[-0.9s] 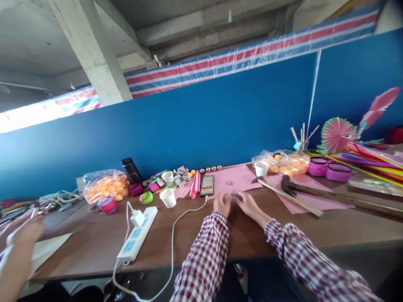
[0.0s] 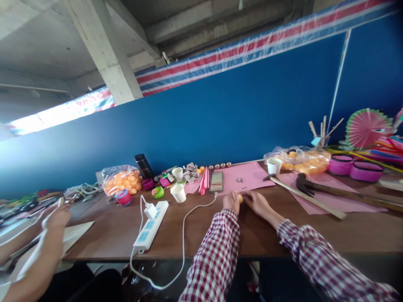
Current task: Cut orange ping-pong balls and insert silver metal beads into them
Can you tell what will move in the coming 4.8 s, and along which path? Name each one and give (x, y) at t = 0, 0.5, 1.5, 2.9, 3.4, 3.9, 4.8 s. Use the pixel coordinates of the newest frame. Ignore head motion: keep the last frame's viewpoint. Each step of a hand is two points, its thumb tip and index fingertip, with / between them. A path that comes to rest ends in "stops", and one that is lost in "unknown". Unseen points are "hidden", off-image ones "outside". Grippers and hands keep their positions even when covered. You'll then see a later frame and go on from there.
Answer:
small hammer with pale wooden handle: (302, 195) (302, 195) (302, 195) (302, 195) (302, 195) (297, 197) (275, 193)
right hand: (244, 199)/(239, 194) (244, 198)/(240, 194) (244, 199)/(240, 195) (265, 191)/(263, 183) (288, 190)/(288, 192) (289, 192)/(286, 191) (265, 193)/(262, 189)

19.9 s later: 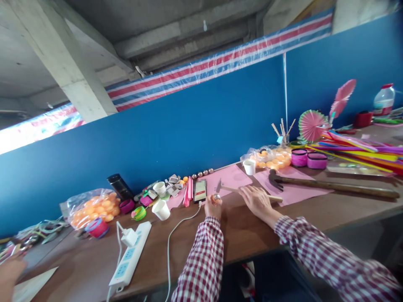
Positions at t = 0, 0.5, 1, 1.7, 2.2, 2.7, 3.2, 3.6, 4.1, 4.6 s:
small hammer with pale wooden handle: (249, 193) (249, 193) (259, 188) (276, 190) stops
left hand: (221, 202)/(216, 196) (220, 199)/(217, 196) (222, 198)/(218, 196) (222, 199)/(217, 196) (220, 197)/(217, 196) (212, 195)/(210, 196) (214, 195)/(211, 196) (218, 198)/(214, 196) stops
right hand: (242, 193)/(241, 192) (242, 193)/(241, 191) (249, 187)/(248, 184) (263, 186)/(260, 186) (234, 192)/(230, 190) (214, 196)/(213, 193) unknown

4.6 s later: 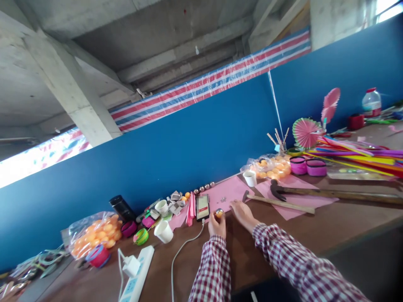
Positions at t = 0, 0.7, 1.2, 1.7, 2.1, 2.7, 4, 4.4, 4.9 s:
left hand: (223, 213)/(219, 212) (223, 216)/(219, 213) (223, 217)/(219, 214) (223, 217)/(219, 213) (223, 218)/(218, 213) (223, 220)/(217, 209) stops
right hand: (232, 205)/(231, 209) (235, 207)/(234, 208) (236, 207)/(232, 206) (235, 209)/(231, 208) (230, 210)/(228, 211) (228, 211)/(227, 212) (224, 218)/(224, 219) stops

